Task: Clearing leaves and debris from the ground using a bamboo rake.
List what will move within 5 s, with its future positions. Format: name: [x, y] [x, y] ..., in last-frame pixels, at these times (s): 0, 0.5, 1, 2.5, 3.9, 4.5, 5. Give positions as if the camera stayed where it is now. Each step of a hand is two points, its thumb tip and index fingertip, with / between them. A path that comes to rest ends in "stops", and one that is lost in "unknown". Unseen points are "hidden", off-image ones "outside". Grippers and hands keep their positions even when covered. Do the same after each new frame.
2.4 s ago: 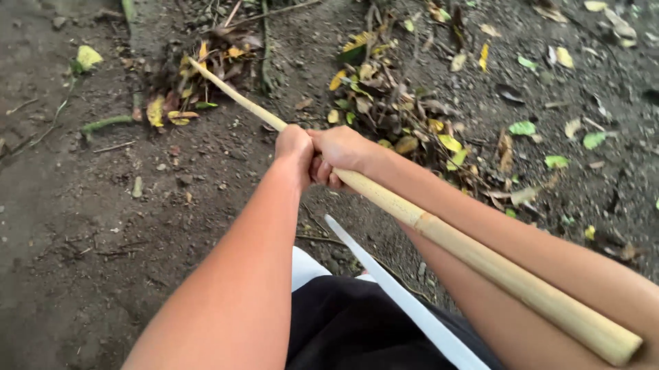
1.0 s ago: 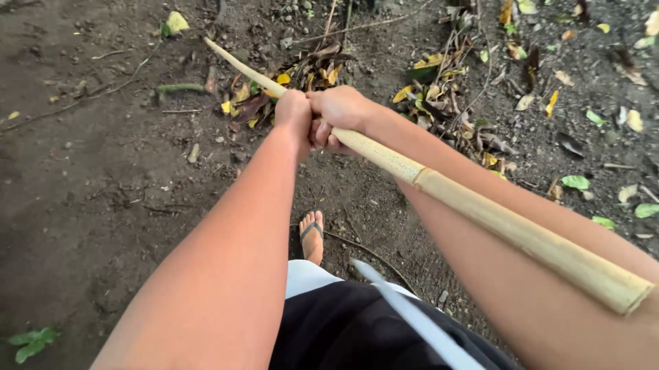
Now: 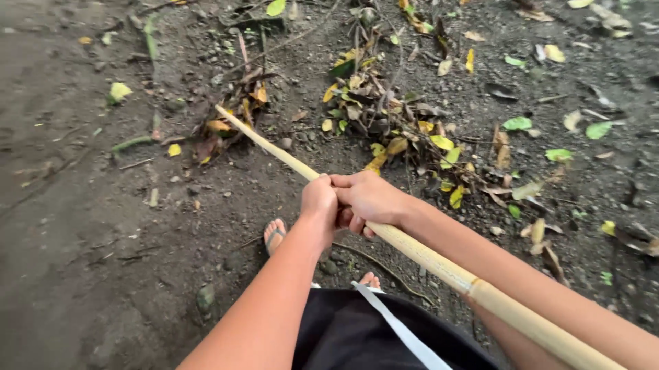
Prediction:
bamboo rake pole: [391, 234] [329, 180] [280, 77] [339, 169] outside outside outside
left hand: [327, 178]/[346, 187] [257, 121]/[276, 130] [220, 39]/[227, 44] [268, 100]/[281, 109] outside outside outside
right hand: [337, 194]/[316, 180] [262, 135]/[244, 125] [216, 35]/[209, 44] [273, 111]/[252, 101] outside outside outside

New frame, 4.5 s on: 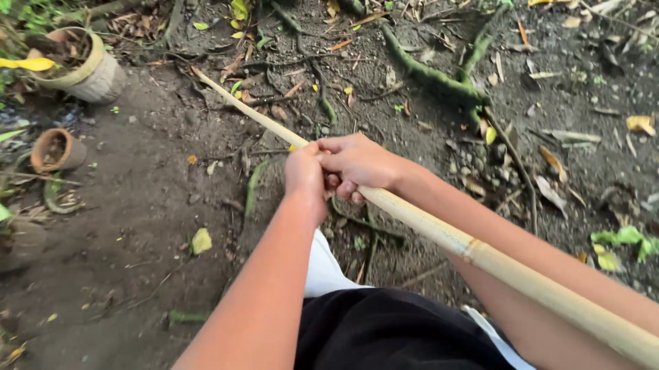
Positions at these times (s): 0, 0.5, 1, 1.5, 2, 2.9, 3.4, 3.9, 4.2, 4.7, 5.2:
bamboo rake pole: [389, 202] [284, 52] [266, 12] [314, 50] [460, 139] [347, 57] [372, 87] [500, 165] [500, 167] [431, 149] [390, 106]
left hand: [317, 143]/[328, 151] [224, 29]/[234, 35] [215, 16]/[217, 23] [250, 29]/[265, 42] [389, 91]/[402, 99] [284, 32]/[298, 33] [299, 59]/[313, 63] [418, 121]/[438, 126] [410, 123]/[430, 128] [339, 119]/[360, 121] [310, 92]/[328, 92]
right hand: [317, 159]/[305, 157] [219, 31]/[209, 36] [206, 1]/[209, 4] [258, 23]/[263, 25] [404, 94]/[387, 97] [283, 32]/[275, 39] [306, 58]/[295, 57] [441, 128]/[418, 130] [444, 132]/[425, 138] [363, 126]/[343, 131] [320, 97]/[306, 101]

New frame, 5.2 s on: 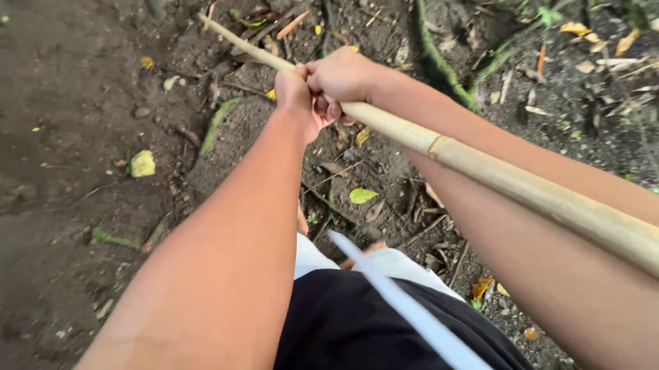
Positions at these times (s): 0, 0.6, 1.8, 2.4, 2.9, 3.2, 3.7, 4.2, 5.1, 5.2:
bamboo rake pole: [383, 122] [488, 253] [434, 188] [450, 230] outside outside [411, 314] [388, 291] outside outside
left hand: [303, 68]/[322, 78] [425, 181]/[443, 197] [365, 109]/[380, 125] [401, 153]/[414, 172] [444, 282]/[454, 300] [439, 297]/[451, 317] [369, 220]/[379, 235] [351, 197]/[362, 215] outside outside
right hand: [311, 88]/[294, 83] [449, 218]/[430, 188] [382, 142]/[363, 135] [413, 180]/[396, 158] [461, 337]/[441, 302] [458, 362]/[439, 328] [376, 274]/[359, 248] [353, 238]/[340, 213] outside outside

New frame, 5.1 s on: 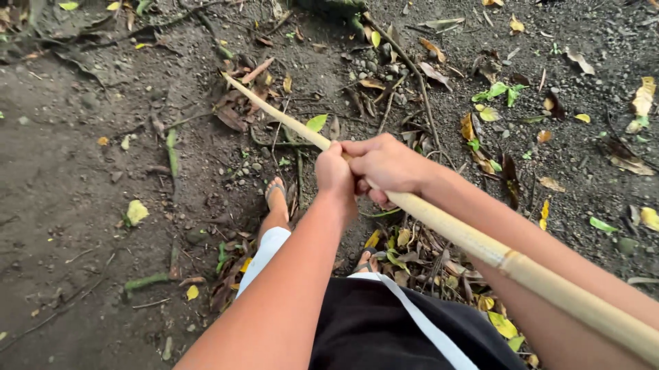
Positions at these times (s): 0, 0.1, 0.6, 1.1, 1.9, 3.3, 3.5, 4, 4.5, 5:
bamboo rake pole: [410, 203] [407, 195] [337, 90] [301, 24] [398, 163] outside outside outside outside outside
left hand: [334, 142]/[354, 152] [328, 131]/[347, 140] [267, 34]/[285, 44] outside [343, 92]/[362, 106] outside outside outside outside outside
right hand: [353, 165]/[329, 145] [348, 156]/[326, 135] [271, 43]/[254, 30] outside [347, 107]/[333, 89] outside outside outside outside outside

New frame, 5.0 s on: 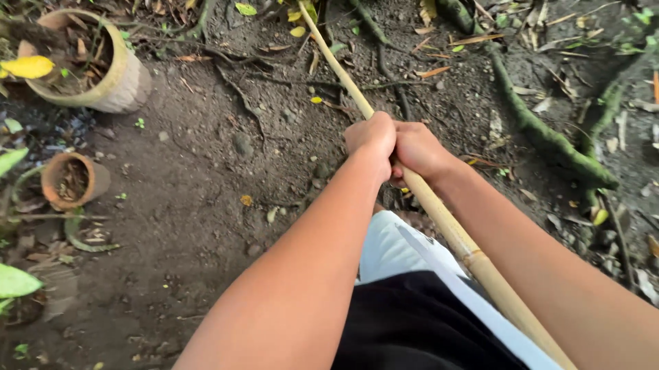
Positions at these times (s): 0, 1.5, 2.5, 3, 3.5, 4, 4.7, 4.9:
bamboo rake pole: [420, 189] [455, 138] [439, 127] [477, 122] [508, 255] [492, 182] [481, 129] [484, 174]
left hand: [382, 121]/[389, 133] [396, 79]/[402, 90] [364, 69]/[373, 79] [406, 66]/[414, 76] [453, 188]/[458, 193] [426, 113]/[432, 120] [414, 52]/[425, 68] [421, 91]/[428, 106]
right hand: [384, 133]/[369, 141] [402, 81]/[387, 87] [375, 79]/[353, 71] [416, 72]/[392, 66] [463, 201]/[437, 179] [439, 125]/[413, 112] [425, 54]/[421, 71] [427, 96]/[433, 115]

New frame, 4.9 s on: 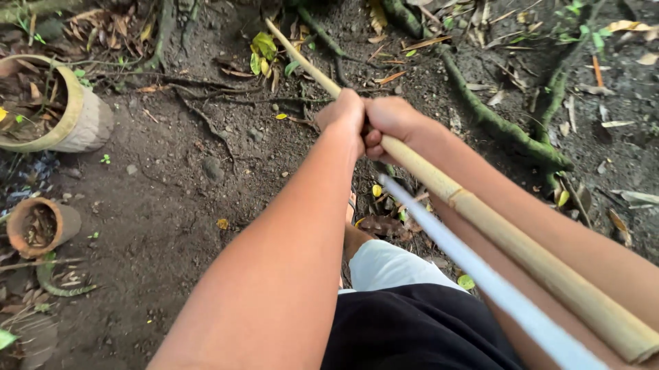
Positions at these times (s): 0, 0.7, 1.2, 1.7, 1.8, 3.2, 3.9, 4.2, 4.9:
bamboo rake pole: [418, 168] [452, 348] [510, 341] [456, 238] [438, 211] [555, 344] [512, 268] [480, 195] [489, 225]
left hand: [352, 96]/[362, 109] [395, 245]/[398, 262] [444, 243]/[452, 261] [373, 148]/[381, 166] [354, 123]/[366, 141] [477, 249]/[494, 263] [446, 174]/[450, 183] [400, 116]/[411, 126] [407, 135]/[413, 145]
right hand: [355, 101]/[361, 118] [396, 287]/[386, 285] [461, 315]/[434, 271] [389, 204]/[363, 177] [367, 176]/[340, 150] [517, 296]/[492, 273] [470, 220]/[445, 196] [419, 138]/[402, 138] [428, 160]/[424, 171]

